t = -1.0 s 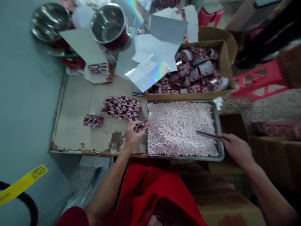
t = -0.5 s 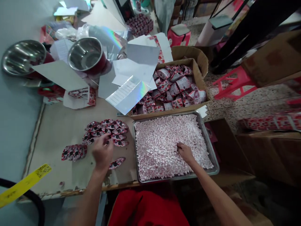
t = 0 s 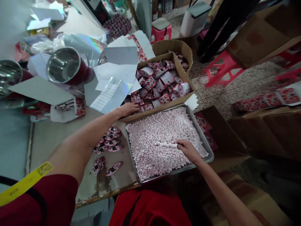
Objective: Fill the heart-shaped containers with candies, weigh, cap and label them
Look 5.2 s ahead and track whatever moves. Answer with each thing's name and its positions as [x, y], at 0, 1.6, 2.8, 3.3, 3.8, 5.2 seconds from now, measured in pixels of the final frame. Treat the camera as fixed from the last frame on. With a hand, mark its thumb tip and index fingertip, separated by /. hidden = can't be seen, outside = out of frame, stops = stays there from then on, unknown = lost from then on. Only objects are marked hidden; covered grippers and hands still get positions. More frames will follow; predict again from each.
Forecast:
narrow metal scoop: [166, 144] [181, 142] [165, 149] [182, 146] [163, 145] [162, 143]
red patterned candy container: hidden [145, 139] [151, 147] [85, 175] [88, 172] [88, 172]
left hand: [134, 111]/[136, 109] [144, 134]/[149, 137] [145, 143]/[150, 144] [83, 170]/[83, 169] [88, 145]/[90, 144] [154, 146]/[155, 140]
right hand: [177, 146]/[173, 146] [190, 141]/[185, 141] [181, 150]/[176, 149] [186, 147]/[185, 148] [171, 146]/[169, 146] [174, 143]/[172, 145]

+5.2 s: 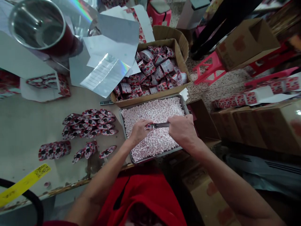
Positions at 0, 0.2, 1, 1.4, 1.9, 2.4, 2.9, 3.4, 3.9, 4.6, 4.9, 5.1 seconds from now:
narrow metal scoop: [162, 125] [174, 124] [163, 123] [162, 127] [185, 131] [163, 131] [162, 136] [163, 135] [162, 136] [166, 119] [167, 121] [174, 122]
red patterned candy container: [150, 126] [148, 124] [149, 125] [150, 128] [109, 143] [104, 144] [107, 145] stops
holographic sheet: [105, 75] [105, 75] [105, 75] [105, 75] [105, 75] [105, 75] [101, 74] [96, 77] hidden hidden hidden hidden
white paper sheet: [109, 50] [109, 50] [109, 50] [109, 50] [109, 50] [109, 50] [111, 47] [111, 46] [115, 61] stops
grey-white paper sheet: [119, 30] [119, 30] [119, 30] [119, 30] [119, 30] [119, 30] [119, 30] [125, 25] [122, 23] hidden hidden hidden
left hand: [151, 129]/[153, 124] [147, 129]/[148, 122] [150, 129]/[153, 123] [151, 132]/[153, 126] [111, 146]/[108, 140] [101, 144]/[105, 138] [134, 81]/[138, 74] [133, 83]/[135, 80] [145, 81]/[149, 75] [154, 124]/[155, 120] stops
right hand: [173, 124]/[170, 127] [185, 126]/[180, 126] [175, 121]/[170, 123] [175, 126]/[172, 129] [192, 130]/[190, 130] [165, 132]/[162, 133] [169, 136]/[166, 138] [171, 135]/[169, 139] [172, 137]/[168, 138] [177, 118]/[173, 120] [178, 121]/[174, 123] [186, 124]/[182, 123]

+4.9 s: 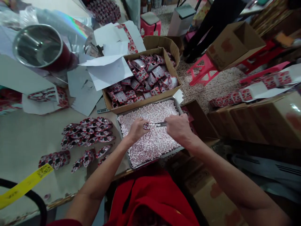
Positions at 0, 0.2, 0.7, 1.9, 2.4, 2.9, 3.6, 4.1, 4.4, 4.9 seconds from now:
narrow metal scoop: [160, 124] [168, 125] [165, 127] [164, 128] [177, 132] [158, 134] [161, 137] [160, 134] [164, 126] [158, 126]
red patterned candy container: [147, 126] [149, 126] [144, 129] [146, 134] [118, 160] [119, 159] stops
red patterned candy container: hidden hidden hidden hidden hidden hidden hidden [126, 81] [136, 103] [146, 129]
left hand: [149, 131]/[149, 125] [149, 130]/[149, 124] [146, 134]/[144, 127] [145, 137]/[145, 133] [123, 159]/[118, 157] [120, 134]/[121, 132] [137, 84]/[139, 79] [128, 91]/[123, 79] [138, 112]/[138, 103] [148, 133]/[152, 127]
right hand: [170, 124]/[167, 126] [179, 125]/[175, 125] [165, 127]/[162, 127] [173, 128]/[170, 128] [184, 131]/[182, 130] [159, 134]/[157, 134] [169, 137]/[167, 139] [170, 135]/[167, 136] [175, 127]/[172, 127] [168, 123]/[165, 124]

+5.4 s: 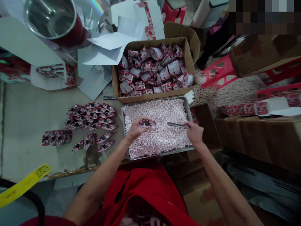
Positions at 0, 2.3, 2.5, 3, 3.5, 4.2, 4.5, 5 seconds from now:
narrow metal scoop: [177, 126] [161, 128] [165, 124] [160, 120] [161, 124] [161, 127] [161, 125] [181, 126]
red patterned candy container: [147, 123] hidden hidden [90, 156] stops
red patterned candy container: hidden hidden [132, 91] [145, 122] [148, 124] [147, 124] [149, 125] [130, 131]
right hand: [185, 125]/[181, 125] [170, 130]/[168, 131] [175, 127]/[173, 127] [172, 118]/[169, 119] [175, 123]/[172, 123] [172, 127]/[170, 127] [170, 123]/[166, 125] [189, 127]/[188, 127]

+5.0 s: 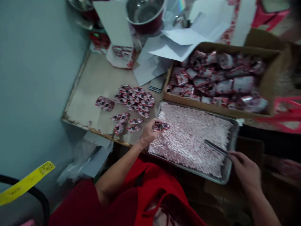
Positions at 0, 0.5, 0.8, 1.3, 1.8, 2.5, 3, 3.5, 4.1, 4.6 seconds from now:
narrow metal scoop: [217, 148] [195, 142] [189, 139] [200, 147] [208, 139] [189, 136] [187, 137] [211, 141] [190, 137] [184, 137]
red patterned candy container: [161, 126] [105, 125] [108, 125] stops
red patterned candy container: hidden hidden hidden hidden [205, 94] [168, 124] [175, 133] [174, 129] [170, 126] [173, 131]
left hand: [161, 130]/[160, 124] [107, 124]/[103, 124] [105, 122]/[100, 118] [186, 94]/[186, 86] [198, 97]/[203, 87] [166, 129]/[170, 124] [173, 136]/[178, 133] [172, 133]/[173, 129] [169, 131]/[171, 127] [170, 136]/[175, 133]
right hand: [230, 155]/[227, 154] [194, 142]/[195, 142] [196, 144]/[196, 143] [207, 156]/[207, 154] [217, 147]/[217, 146] [200, 141]/[199, 140] [201, 139]/[198, 137] [223, 145]/[221, 146] [205, 146]/[203, 144] [196, 139]/[191, 138]

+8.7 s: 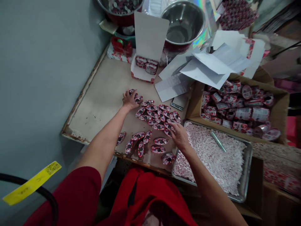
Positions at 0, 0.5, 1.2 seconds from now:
left hand: [140, 105]/[136, 91] [143, 122]/[144, 115] [146, 121]/[146, 115]
right hand: [172, 131]/[169, 125] [161, 108]/[157, 101] [156, 114]/[155, 110]

